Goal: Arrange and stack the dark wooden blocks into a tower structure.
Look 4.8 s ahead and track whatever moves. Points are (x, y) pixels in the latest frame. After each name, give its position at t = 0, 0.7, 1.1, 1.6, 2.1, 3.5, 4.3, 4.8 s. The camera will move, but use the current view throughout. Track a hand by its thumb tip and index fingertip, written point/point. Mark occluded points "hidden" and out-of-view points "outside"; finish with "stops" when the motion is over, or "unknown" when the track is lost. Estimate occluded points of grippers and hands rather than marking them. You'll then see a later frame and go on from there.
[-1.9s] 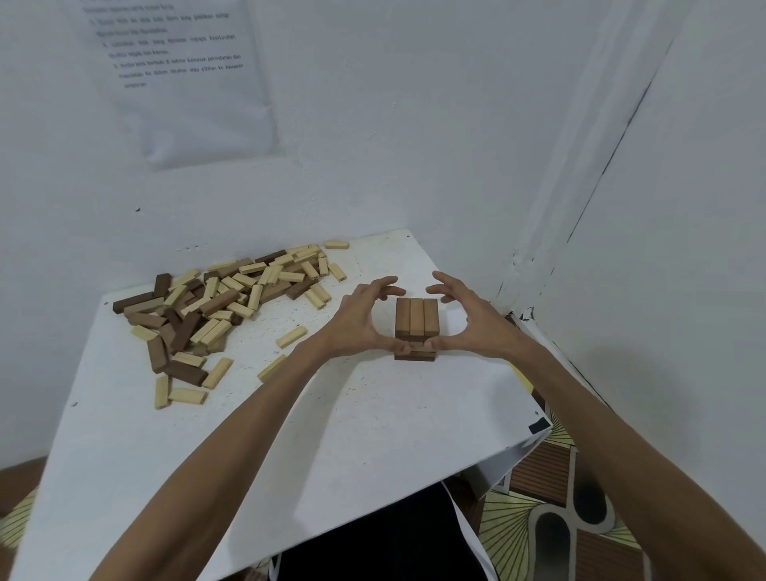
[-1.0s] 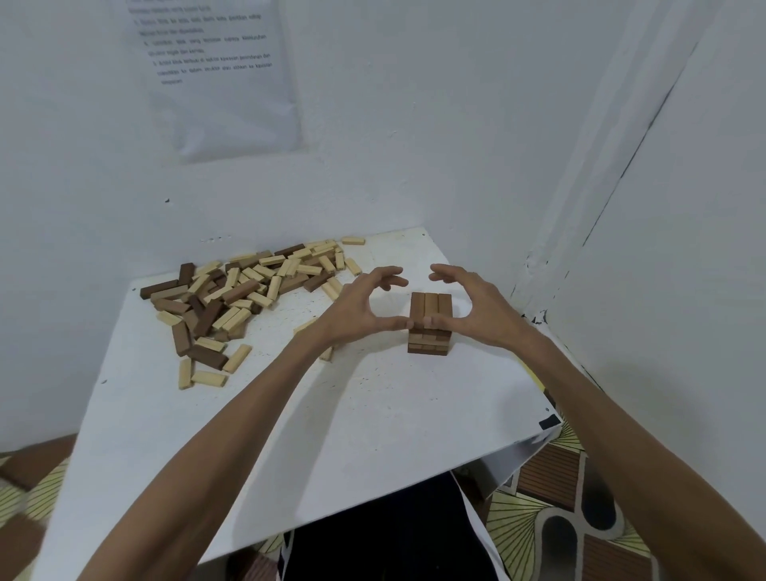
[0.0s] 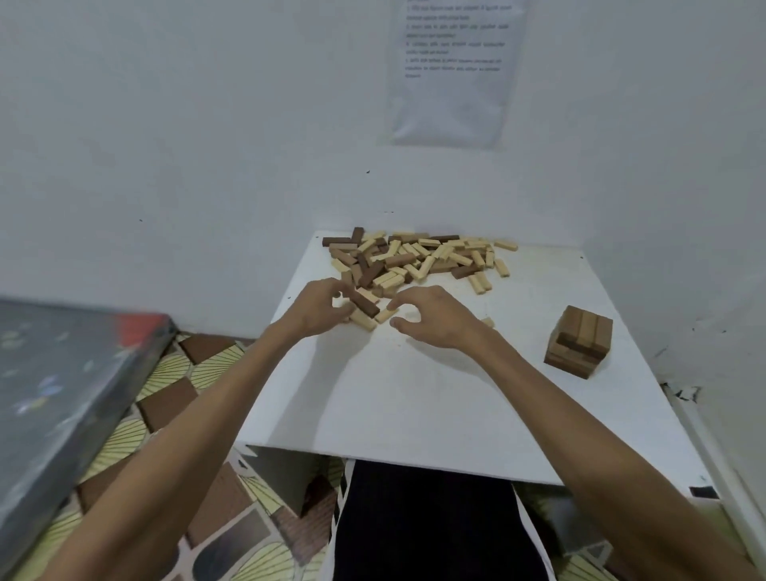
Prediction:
set of three blocks, dark-tan-dark: hidden hidden (380, 281) (384, 280) (385, 283) (392, 357) stops
left hand: (352, 307)/(357, 303) (367, 305)/(333, 285) (370, 312)/(348, 290) (353, 276)/(334, 265) (355, 284)/(334, 272) (397, 381)/(379, 333) (384, 377)/(379, 345) (384, 377)/(376, 348)
right hand: (394, 319)/(392, 310) (379, 289)/(363, 259) (395, 279)/(384, 254) (399, 285)/(393, 259) (397, 288)/(395, 255) (408, 371)/(411, 318) (404, 376)/(401, 336) (405, 376)/(403, 339)

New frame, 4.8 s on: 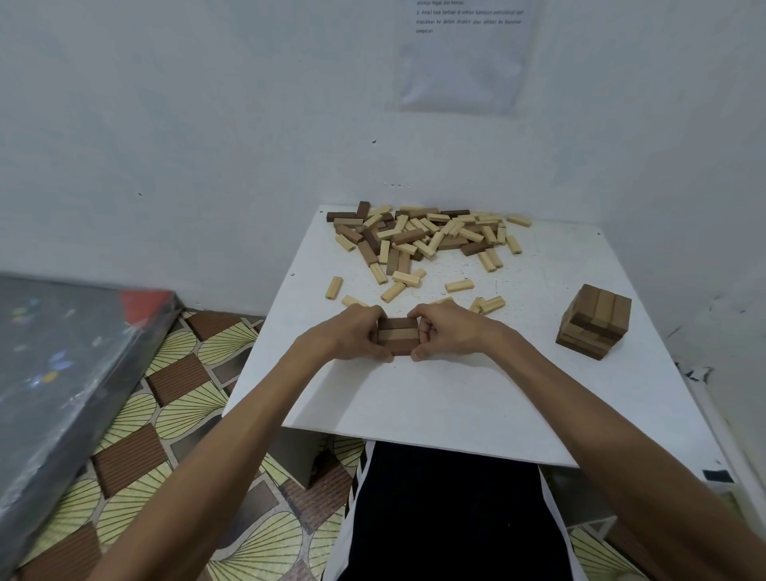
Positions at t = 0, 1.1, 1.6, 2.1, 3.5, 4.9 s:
set of three blocks, dark-tan-dark: (399, 335) (410, 334) (503, 295) (607, 292) (608, 302) (605, 303)
left hand: (391, 356)/(382, 327) (403, 354)/(398, 310) (488, 315)/(494, 269) (589, 307)/(598, 264) (591, 320)/(600, 271) (580, 326)/(593, 273)
right hand: (412, 356)/(410, 318) (423, 351)/(416, 295) (515, 314)/(515, 256) (614, 314)/(624, 258) (615, 328)/(629, 271) (605, 335)/(624, 277)

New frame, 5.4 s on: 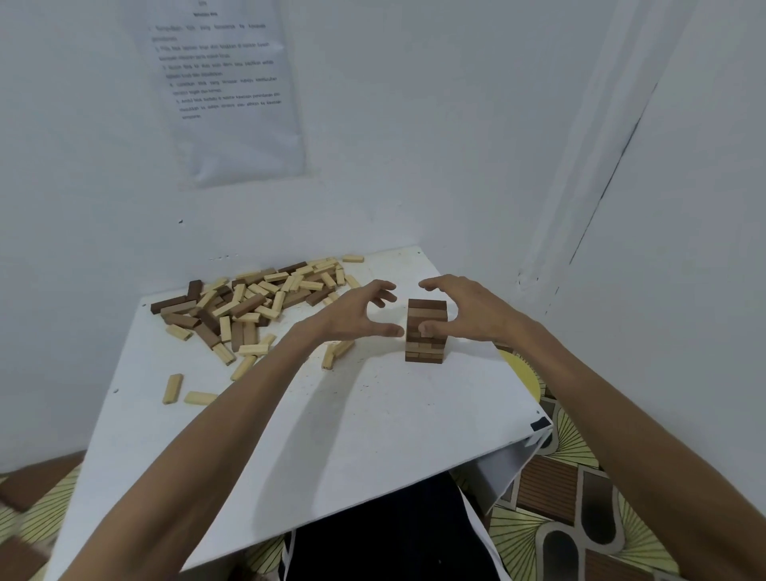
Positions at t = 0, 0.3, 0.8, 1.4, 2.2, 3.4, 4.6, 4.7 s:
set of three blocks, brown-tan-brown: hidden hidden hidden (246, 324) (246, 323) (281, 414) stops
left hand: (403, 331)/(395, 289) (344, 332)/(341, 308) (235, 344)/(248, 319) (246, 324)/(225, 321) (250, 337)/(230, 317) (277, 426)/(264, 396) (290, 439)/(266, 384) (290, 439)/(267, 383)
right hand: (423, 325)/(423, 283) (375, 329)/(373, 304) (296, 350)/(290, 333) (265, 320)/(258, 320) (268, 302)/(252, 296) (308, 413)/(297, 376) (294, 443)/(289, 370) (295, 442)/(289, 371)

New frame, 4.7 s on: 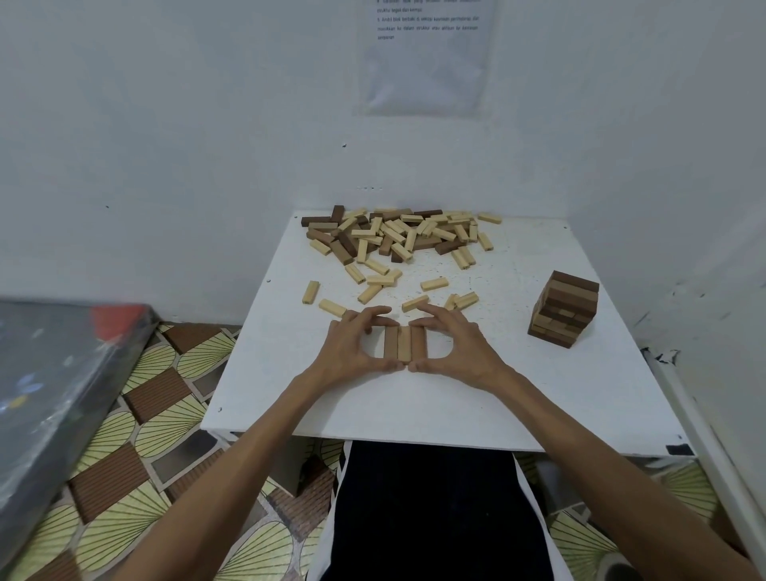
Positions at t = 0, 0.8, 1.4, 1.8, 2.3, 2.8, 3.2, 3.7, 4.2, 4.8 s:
set of three blocks, brown-tan-brown: (405, 344) (461, 298) (575, 268) (579, 283) stops
left hand: (405, 366)/(392, 311) (453, 318)/(449, 263) (573, 285)/(567, 233) (579, 298)/(573, 247) (577, 299)/(573, 249) (563, 309)/(560, 251) (554, 303)/(560, 251) stops
right hand: (409, 370)/(416, 306) (463, 319)/(477, 254) (574, 289)/(597, 235) (577, 305)/(599, 252) (577, 305)/(601, 254) (581, 319)/(608, 255) (574, 311)/(599, 258) stops

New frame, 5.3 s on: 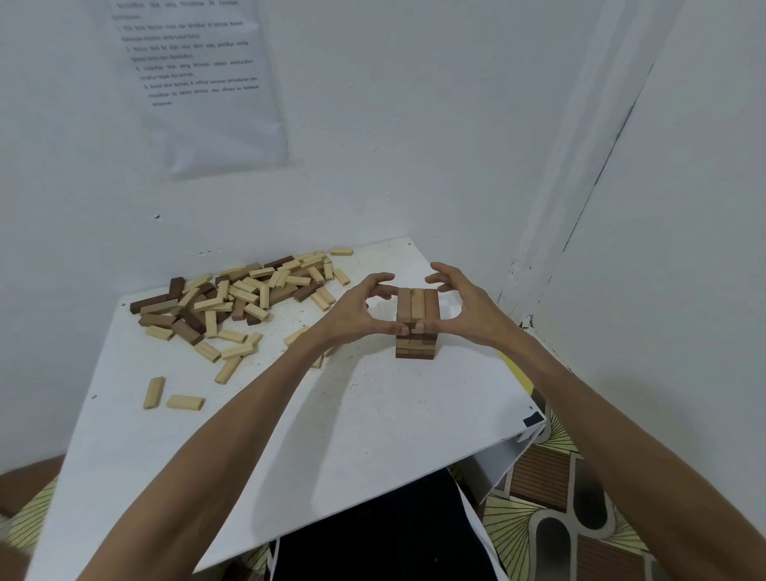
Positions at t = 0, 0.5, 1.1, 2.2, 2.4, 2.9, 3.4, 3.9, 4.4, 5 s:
set of three blocks, tan-dark-tan: hidden hidden hidden (191, 340) (195, 337) (200, 335) (202, 337) (220, 341) (269, 424) (263, 420)
left hand: (407, 331)/(394, 280) (348, 309)/(352, 301) (190, 354)/(196, 349) (169, 348)/(174, 337) (166, 338)/(165, 332) (193, 350)/(167, 331) (178, 345)/(159, 336) (184, 361)/(178, 355) (238, 421)/(237, 415) (272, 445)/(244, 408)
right hand: (417, 327)/(431, 268) (358, 309)/(356, 282) (247, 353)/(238, 339) (205, 333)/(194, 325) (204, 346)/(191, 316) (201, 345)/(206, 310) (201, 348)/(214, 321) (225, 360)/(236, 332) (280, 448)/(279, 419) (285, 436)/(278, 395)

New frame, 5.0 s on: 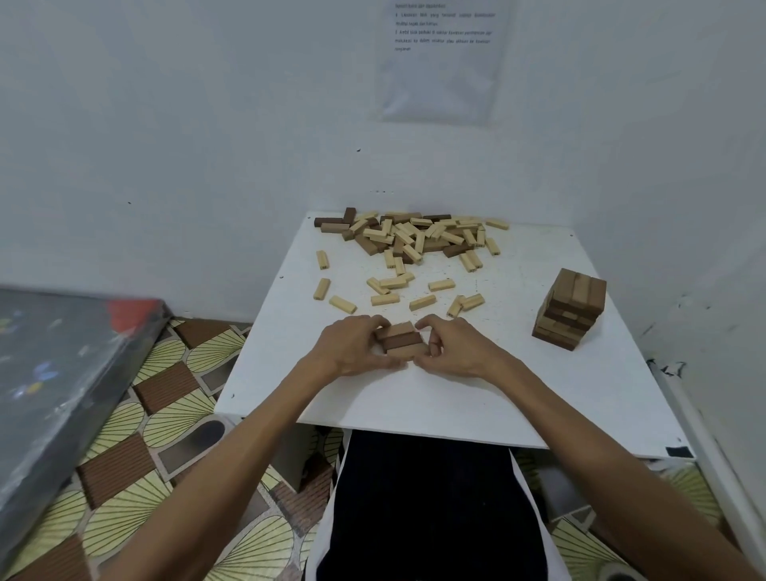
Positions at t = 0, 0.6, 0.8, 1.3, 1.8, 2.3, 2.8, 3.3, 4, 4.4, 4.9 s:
set of three blocks, tan-dark-tan: (401, 340) (400, 341) (400, 342) (400, 342) (399, 341) (412, 326) (478, 285) (570, 267) (585, 282) stops
left hand: (405, 362)/(386, 325) (396, 365)/(386, 334) (394, 364)/(385, 335) (395, 366)/(380, 335) (394, 367)/(381, 336) (405, 346)/(396, 316) (465, 302)/(463, 277) (554, 282)/(554, 255) (569, 294)/(573, 265) (567, 295)/(571, 267) (567, 299)/(576, 257)
right hand: (417, 359)/(416, 326) (407, 362)/(410, 326) (407, 365)/(412, 330) (408, 364)/(411, 332) (407, 365)/(410, 330) (419, 342)/(422, 313) (483, 306)/(490, 282) (574, 284)/(581, 258) (589, 299)/(600, 272) (588, 300)/(598, 273) (584, 307)/(597, 259)

